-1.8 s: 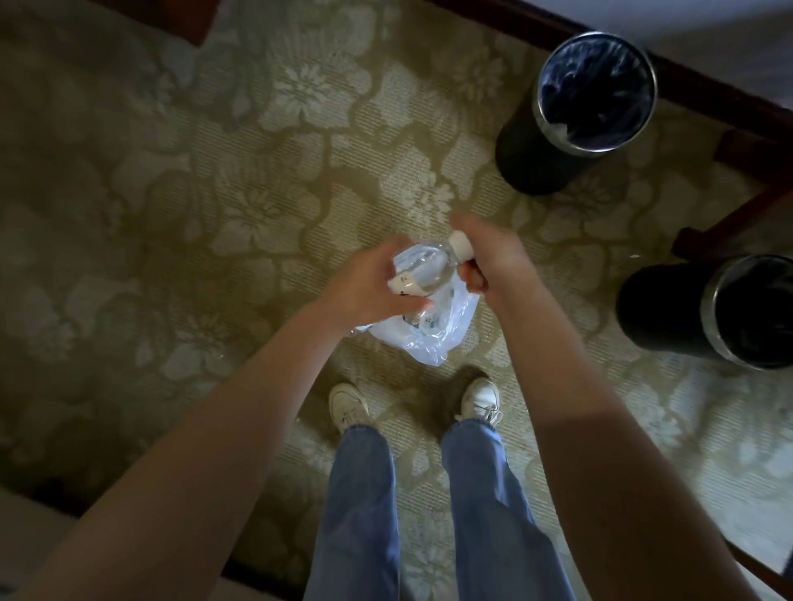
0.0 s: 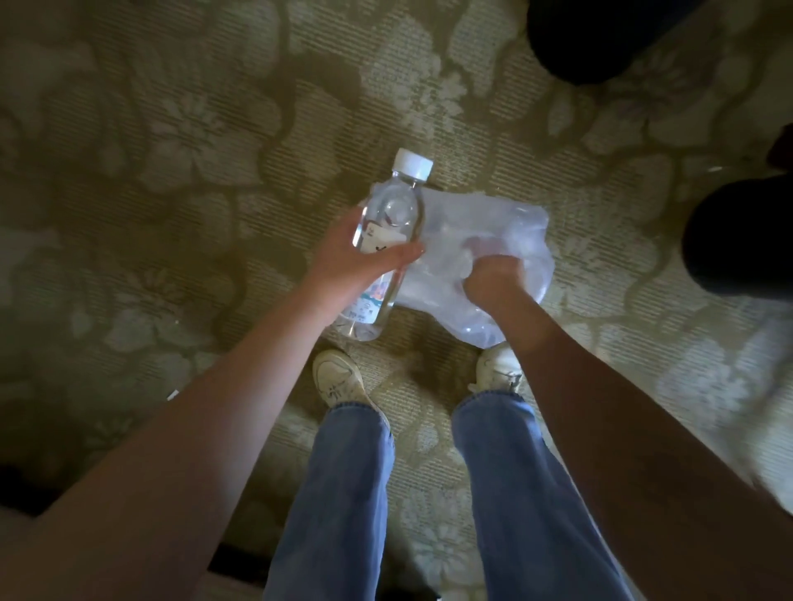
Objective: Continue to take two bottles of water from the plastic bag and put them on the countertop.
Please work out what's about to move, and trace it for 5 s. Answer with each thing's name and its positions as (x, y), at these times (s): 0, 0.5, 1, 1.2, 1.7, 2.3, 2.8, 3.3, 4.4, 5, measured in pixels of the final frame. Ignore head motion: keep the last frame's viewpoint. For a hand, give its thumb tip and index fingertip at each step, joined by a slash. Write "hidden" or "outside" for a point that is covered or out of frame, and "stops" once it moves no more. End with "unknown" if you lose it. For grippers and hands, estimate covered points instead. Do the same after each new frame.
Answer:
clear water bottle with white cap: (383, 248) (366, 249) (197, 8) hidden hidden hidden hidden hidden hidden hidden
translucent plastic bag: (471, 260) (433, 249) (421, 245) stops
left hand: (419, 253)/(404, 226) (432, 244)/(386, 207) unknown
right hand: (466, 277)/(480, 260) (451, 287)/(473, 232) unknown

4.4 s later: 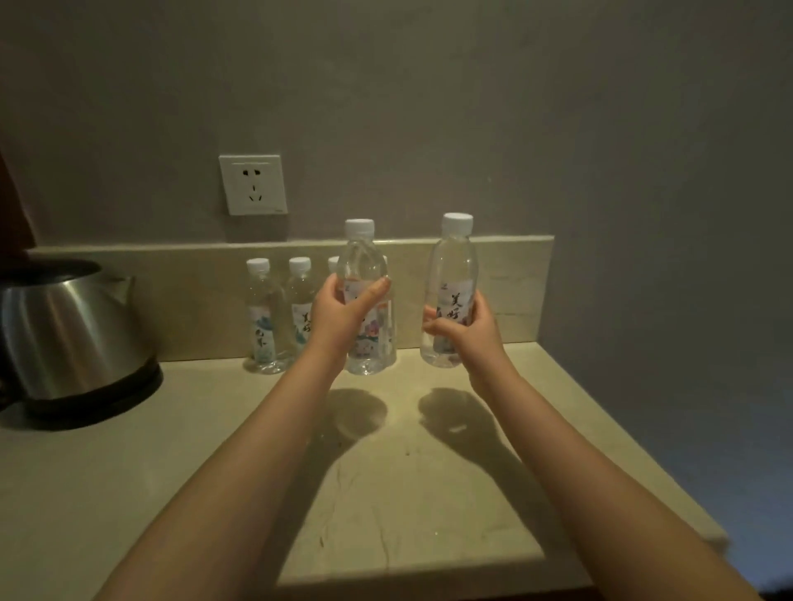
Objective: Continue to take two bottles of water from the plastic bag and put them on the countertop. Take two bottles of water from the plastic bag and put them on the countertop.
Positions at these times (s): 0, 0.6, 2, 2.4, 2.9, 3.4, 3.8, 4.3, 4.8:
clear water bottle with white cap: (364, 299) (368, 301) (453, 308) (449, 309) (455, 313) (455, 313) hidden hidden hidden
clear water bottle with white cap: (450, 291) (412, 299) (446, 268) (446, 268) (446, 268) (446, 268) hidden hidden hidden
left hand: (389, 281)/(368, 279) (389, 293)/(371, 293) (402, 265)/(405, 271) (409, 266)/(409, 251) (455, 274)/(451, 251) outside outside outside outside
right hand: (423, 328)/(442, 297) (394, 338)/(420, 305) (442, 270)/(454, 255) (453, 339)/(452, 315) (474, 306)/(479, 305) outside outside outside unknown

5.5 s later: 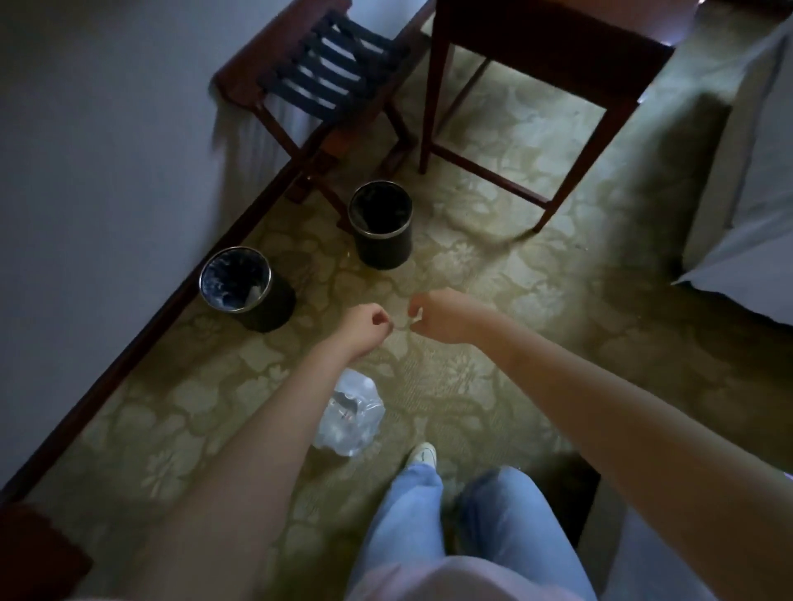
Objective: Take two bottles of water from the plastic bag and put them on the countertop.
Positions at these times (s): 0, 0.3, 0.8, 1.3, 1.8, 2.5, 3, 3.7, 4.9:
clear water bottle with white cap: hidden hidden hidden hidden hidden hidden hidden (353, 426) (338, 477)
translucent plastic bag: (349, 413) (349, 413) (349, 413) (349, 413) (338, 413) (358, 398) (365, 402) (355, 412) (347, 422)
left hand: (392, 322)/(393, 322) (342, 308)/(342, 313) (304, 394)/(309, 392) (322, 413)/(322, 405) (349, 433)/(345, 434) (353, 437)/(357, 426) (353, 433)/(328, 418) (357, 433)/(325, 431) (339, 459)/(337, 458)
right hand: (412, 320)/(411, 311) (361, 285)/(355, 285) (318, 359)/(316, 366) (327, 394)/(328, 399) (328, 397)/(329, 406) (373, 390)/(366, 380) (386, 405)/(366, 378) (353, 421)/(348, 414) (352, 449)/(363, 458)

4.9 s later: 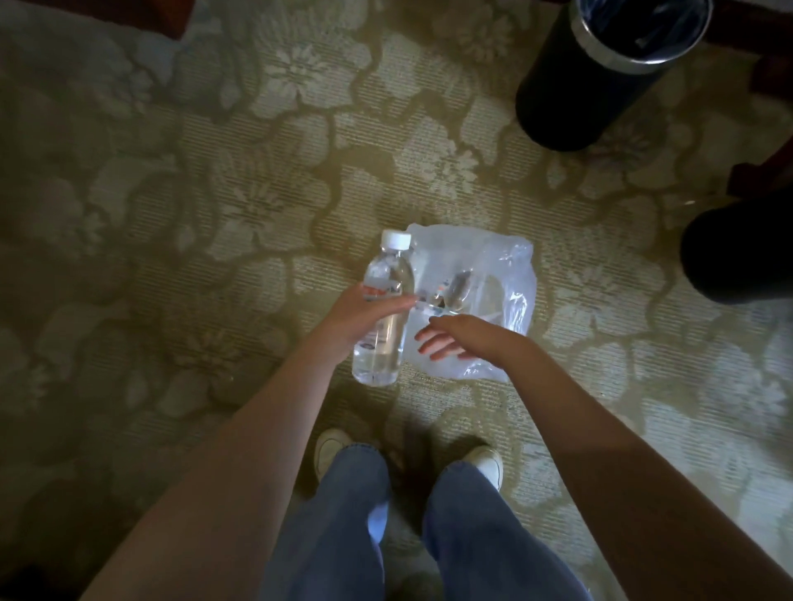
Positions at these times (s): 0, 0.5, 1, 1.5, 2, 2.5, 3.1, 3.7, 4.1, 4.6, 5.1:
clear water bottle with white cap: (384, 309) (392, 359) (372, 348) (375, 335) (372, 338) (363, 332) (191, 208) hidden hidden hidden hidden
clear water bottle with white cap: hidden hidden hidden hidden hidden (413, 292) (367, 174) hidden hidden hidden hidden
left hand: (419, 301)/(412, 295) (422, 348)/(414, 350) (393, 336)/(392, 337) (392, 322)/(394, 322) (388, 324)/(392, 325) (387, 319)/(385, 316) (260, 142)/(264, 156) unknown
right hand: (428, 317)/(415, 340) (446, 251)/(437, 241) (418, 287)/(423, 285) (412, 315)/(406, 302) (412, 331)/(403, 311) (410, 314)/(407, 277) (328, 137)/(342, 86) unknown

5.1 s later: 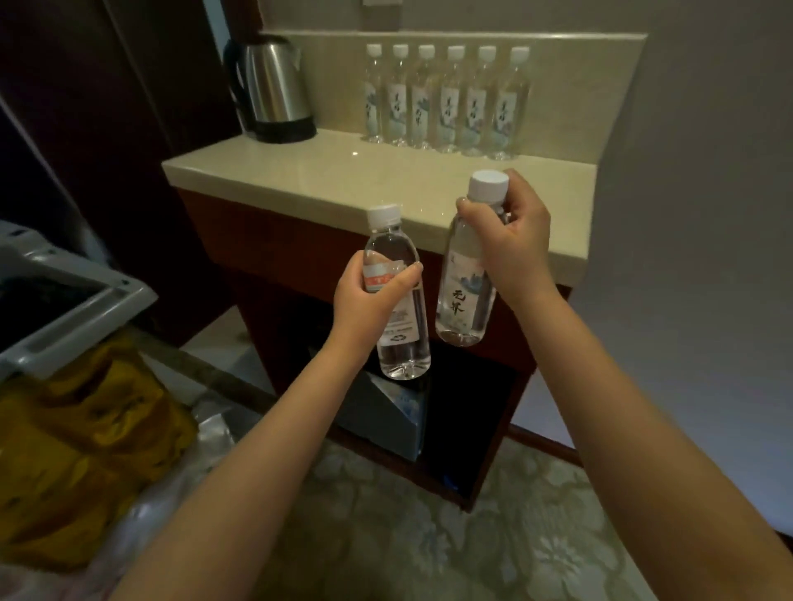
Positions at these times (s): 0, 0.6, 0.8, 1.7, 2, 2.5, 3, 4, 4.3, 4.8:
clear water bottle with white cap: (395, 295) (361, 109) (364, 88) (366, 110) (364, 107) (369, 105) (368, 108) (355, 98) stops
clear water bottle with white cap: (472, 263) (402, 92) (399, 84) (382, 100) (384, 102) (392, 103) (394, 104) (363, 96) (364, 97) (400, 84)
left hand: (420, 270)/(400, 268) (368, 74)/(362, 84) (373, 58)/(368, 67) (369, 75)/(371, 80) (381, 60)/(367, 71) (388, 60)/(368, 58) (386, 71)/(365, 61) (361, 59)/(368, 47) (357, 51)/(363, 41) (404, 98)/(414, 88)
right hand: (461, 202)/(477, 210) (400, 35)/(401, 38) (392, 33)/(401, 44) (380, 64)/(402, 64) (383, 62)/(394, 65) (390, 61)/(405, 65) (391, 64)/(411, 71) (362, 60)/(378, 64) (360, 60)/(375, 63) (406, 46)/(419, 47)

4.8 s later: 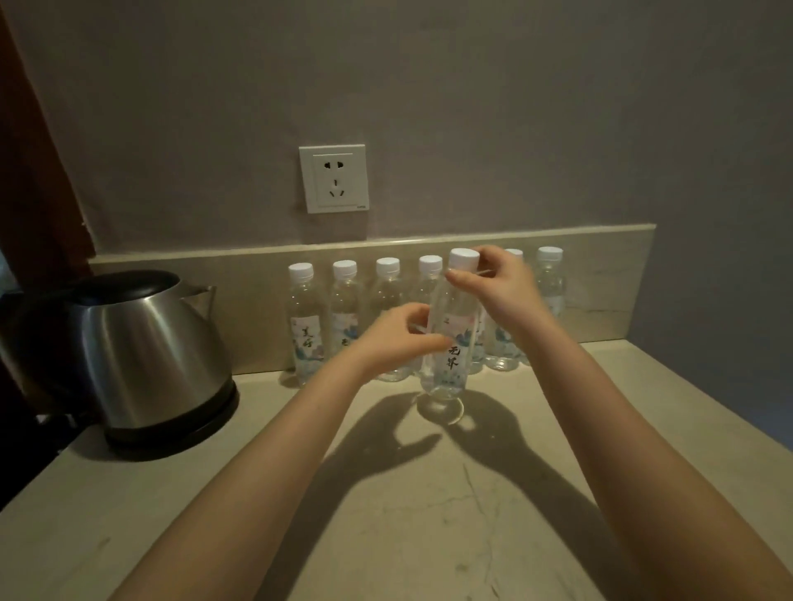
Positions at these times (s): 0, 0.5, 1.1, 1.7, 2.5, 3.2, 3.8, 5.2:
clear water bottle with white cap: (452, 326) (612, 320) (591, 305) (587, 306) (620, 270) hidden hidden hidden
left hand: (452, 339)/(445, 315) (578, 321)/(568, 302) (536, 271)/(541, 245) (542, 270)/(544, 241) (648, 280)/(658, 271) outside unknown
right hand: (444, 272)/(453, 268) (599, 266)/(606, 249) (576, 260)/(582, 243) (590, 297)/(584, 283) (699, 295)/(693, 302) outside unknown

